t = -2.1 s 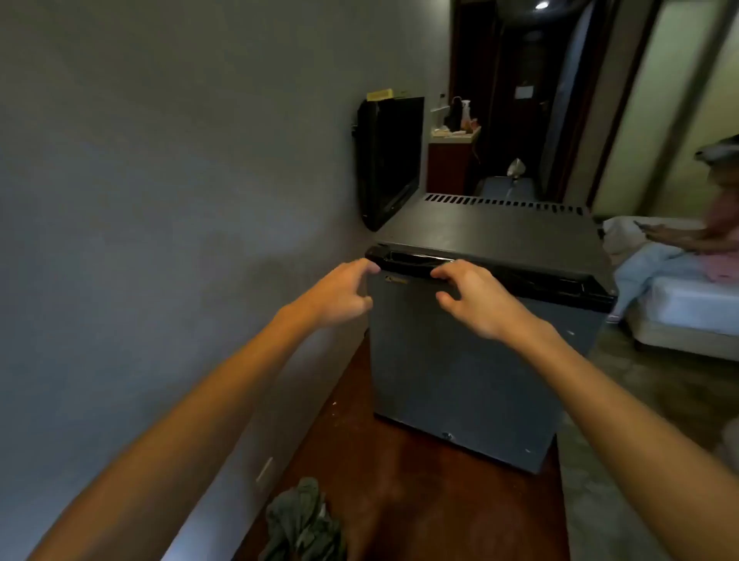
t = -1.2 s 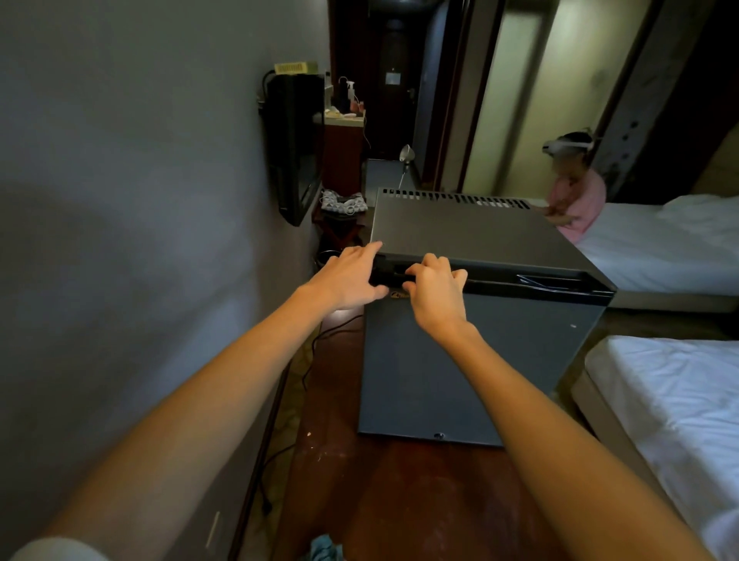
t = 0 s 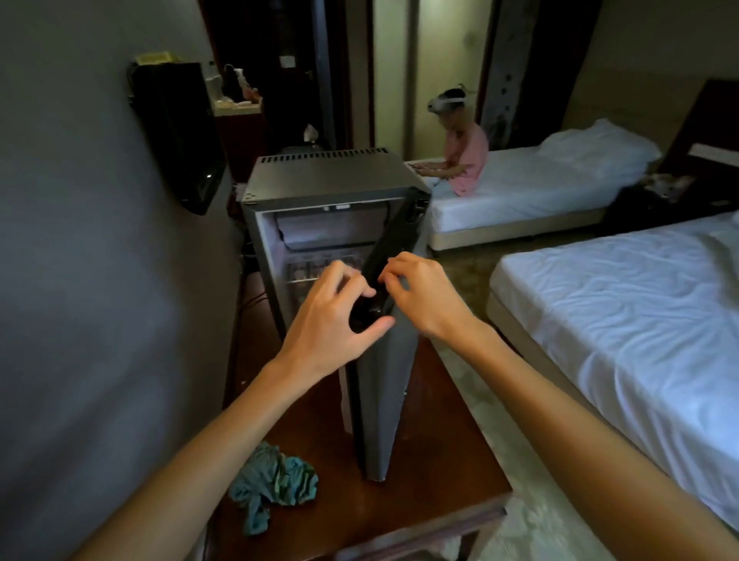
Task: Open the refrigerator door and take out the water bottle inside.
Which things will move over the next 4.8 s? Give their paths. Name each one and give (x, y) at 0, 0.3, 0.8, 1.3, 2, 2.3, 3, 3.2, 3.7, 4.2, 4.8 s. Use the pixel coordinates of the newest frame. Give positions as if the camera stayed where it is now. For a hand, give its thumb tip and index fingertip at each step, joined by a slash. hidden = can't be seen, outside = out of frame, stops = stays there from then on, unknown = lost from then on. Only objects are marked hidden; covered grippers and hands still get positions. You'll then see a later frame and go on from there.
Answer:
mini refrigerator door: (387, 341) (446, 347) (485, 308) (493, 292) (493, 276) (437, 318) stops
clear water bottle with white cap: hidden hidden hidden hidden hidden hidden (309, 287) (309, 287) (313, 295) (306, 330) (257, 364)
clear water bottle with white cap: hidden hidden hidden hidden hidden hidden (327, 288) (327, 288) (329, 295) (327, 326) (279, 354)
left hand: (391, 318)/(368, 296) (508, 328)/(504, 304) (533, 253)/(547, 219) (494, 212)/(508, 194) (420, 221)/(430, 198) (351, 265)/(354, 245) (316, 308)/(303, 290) (310, 295)/(300, 276) (314, 292)/(306, 280) (308, 320)/(300, 313) (254, 350)/(247, 345)
right hand: (388, 277)/(385, 287) (501, 279)/(493, 291) (602, 261)/(597, 245) (580, 242)/(583, 205) (534, 227)/(540, 197) (447, 258)/(443, 232) (354, 304)/(349, 290) (336, 291)/(334, 278) (322, 296)/(330, 285) (317, 328)/(322, 308) (268, 354)/(274, 334)

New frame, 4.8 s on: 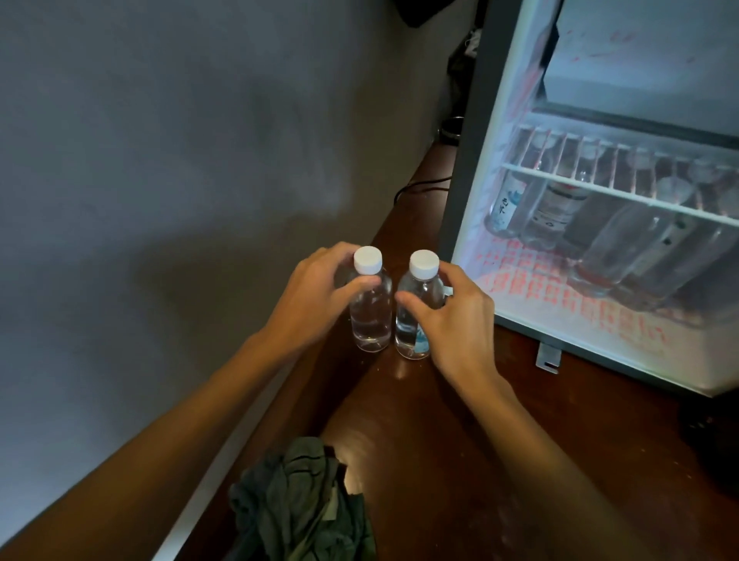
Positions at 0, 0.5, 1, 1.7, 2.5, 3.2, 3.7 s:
clear water bottle with white cap: (624, 241) (624, 241) (624, 241) (622, 237) (498, 313) (498, 338) (500, 348)
clear water bottle with white cap: (681, 254) (681, 254) (681, 254) (682, 240) (551, 320) (542, 346) (548, 345)
left hand: (377, 276)/(372, 259) (386, 284)/(376, 260) (578, 281)/(592, 267) (656, 252)/(611, 214) (519, 327)/(500, 278) (517, 341)/(508, 268) (527, 335)/(518, 272)
right hand: (398, 295)/(427, 262) (396, 305)/(432, 268) (622, 286)/(640, 260) (662, 252)/(737, 224) (529, 319)/(582, 282) (523, 348)/(574, 307) (573, 329)/(578, 303)

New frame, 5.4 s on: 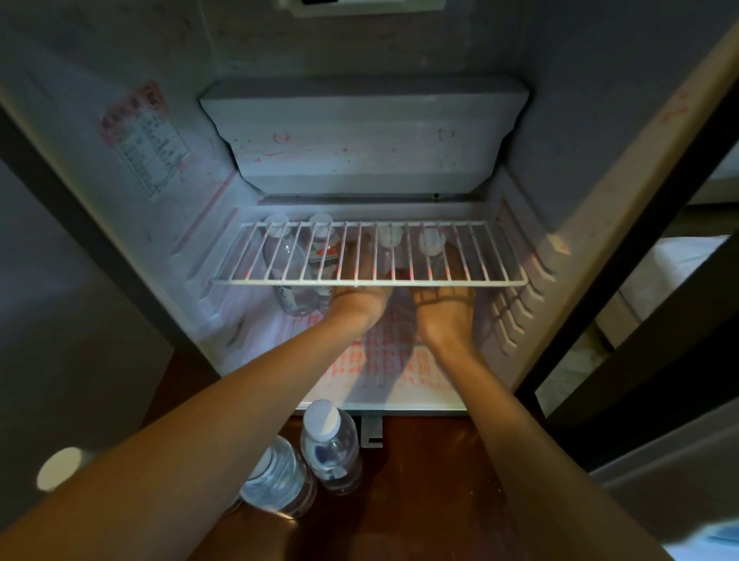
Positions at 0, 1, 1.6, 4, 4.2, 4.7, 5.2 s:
clear water bottle with white cap: (388, 260) (436, 372) outside outside stops
clear water bottle with white cap: (431, 263) (485, 484) outside hidden hidden outside outside
clear water bottle with white cap: (289, 268) (289, 268) (289, 268) (312, 281) (333, 316) (391, 369) outside
clear water bottle with white cap: (324, 260) (324, 260) (324, 260) (358, 277) (378, 312) (453, 394) outside
left hand: (386, 287)/(373, 289) (482, 415)/(428, 339) outside (310, 291)/(310, 298) (336, 311)/(328, 300) (413, 388)/(407, 352) outside
right hand: (417, 271)/(424, 259) (454, 476)/(499, 412) outside/(233, 530) (348, 304)/(343, 314) (348, 312)/(357, 300) (433, 410)/(467, 346) outside/(511, 519)

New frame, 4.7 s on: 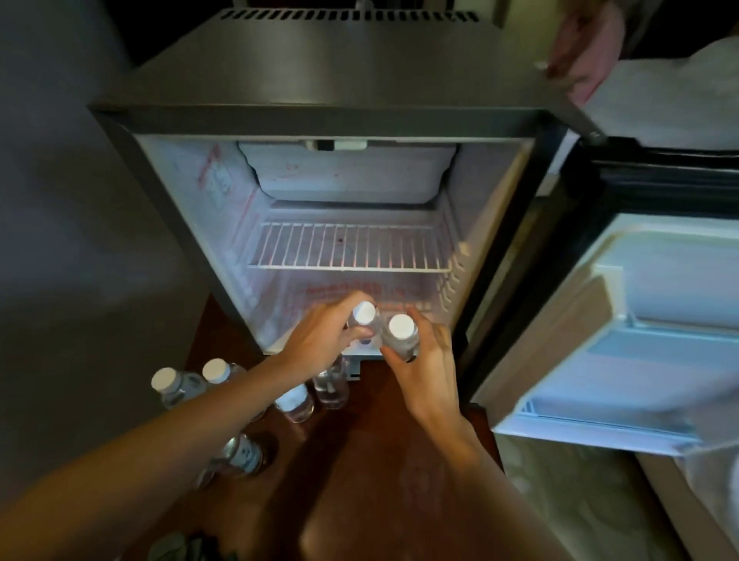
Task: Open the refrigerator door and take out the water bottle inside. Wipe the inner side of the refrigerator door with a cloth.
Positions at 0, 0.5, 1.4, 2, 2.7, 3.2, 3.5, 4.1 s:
green cloth: (185, 548) (185, 548) (185, 548) outside outside outside outside outside
clear water bottle with white cap: (364, 324) (354, 451) (276, 452) stops
clear water bottle with white cap: (400, 338) (411, 433) (318, 439) (323, 446) stops
left hand: (375, 333)/(372, 312) (357, 462)/(349, 429) (277, 448)/(268, 426) (182, 560)/(172, 525) outside outside outside outside
right hand: (386, 345)/(408, 309) (397, 447)/(421, 396) (302, 454)/(321, 405) (326, 472)/(361, 426) outside outside outside outside

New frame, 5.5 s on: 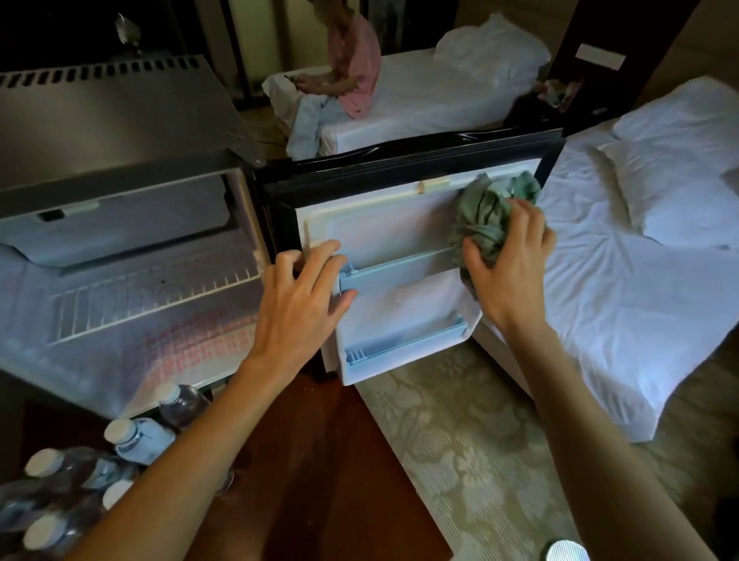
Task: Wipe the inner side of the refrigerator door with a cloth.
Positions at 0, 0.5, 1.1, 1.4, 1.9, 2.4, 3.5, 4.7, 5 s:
mini refrigerator door: (410, 264) (399, 252) (392, 232) (392, 228) (386, 223) (380, 222) (379, 222) (372, 216) (372, 215)
green cloth: (490, 216) (465, 240) (447, 262) (376, 288) (398, 263) (423, 240) (459, 215) (446, 197) (429, 200)
left hand: (351, 289)/(336, 255) (343, 303)/(337, 252) (349, 298)/(343, 250) (324, 275)/(345, 245) (342, 287)/(343, 247) (344, 291)/(342, 249) (343, 290)/(344, 247) (352, 260)/(347, 243) (357, 252)/(350, 244)
right hand: (468, 243)/(502, 206) (425, 261)/(467, 235) (424, 261)/(464, 254) (340, 307)/(372, 275) (367, 276)/(398, 254) (398, 245)/(415, 234) (450, 207)/(459, 209) (437, 193)/(445, 190) (410, 218)/(420, 194)

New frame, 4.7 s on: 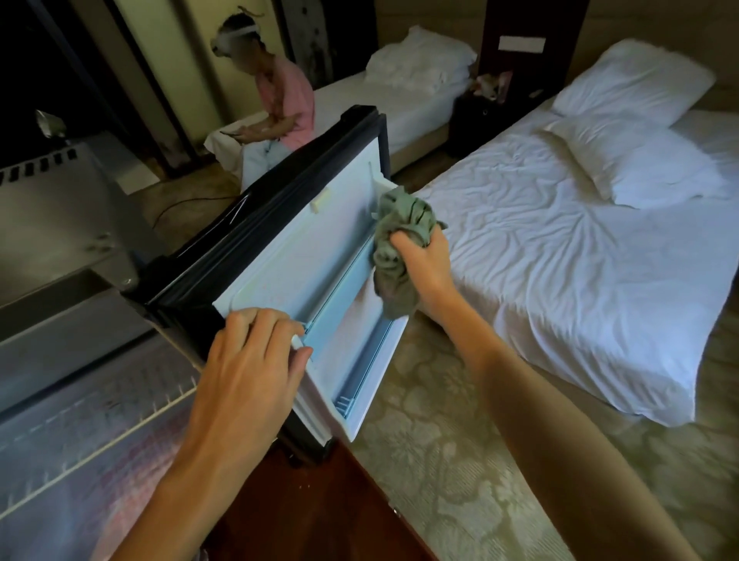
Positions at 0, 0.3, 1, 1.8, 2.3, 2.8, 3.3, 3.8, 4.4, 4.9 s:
mini refrigerator door: (323, 278) (321, 275) (377, 320) (392, 346) (381, 357) (383, 357) (376, 345) (375, 318) (362, 298) (350, 283)
green cloth: (402, 237) (382, 249) (466, 250) (340, 357) (466, 291) (407, 338) (372, 345) (408, 348) (420, 310) (465, 249)
left hand: (302, 352)/(291, 334) (305, 344)/(295, 333) (306, 386)/(289, 376) (286, 407)/(270, 390) (295, 418)/(277, 394) (293, 422)/(280, 388) (294, 425)/(281, 381) (281, 419)/(288, 372) (286, 408)/(288, 366) (296, 386)/(299, 353)
right hand: (389, 237)/(399, 228) (364, 276)/(370, 243) (451, 273)/(465, 237) (301, 390)/(303, 349) (453, 306)/(474, 274) (409, 367)/(412, 294) (346, 395)/(362, 335) (378, 365)/(430, 337) (397, 325)/(440, 283) (452, 242)/(469, 226)

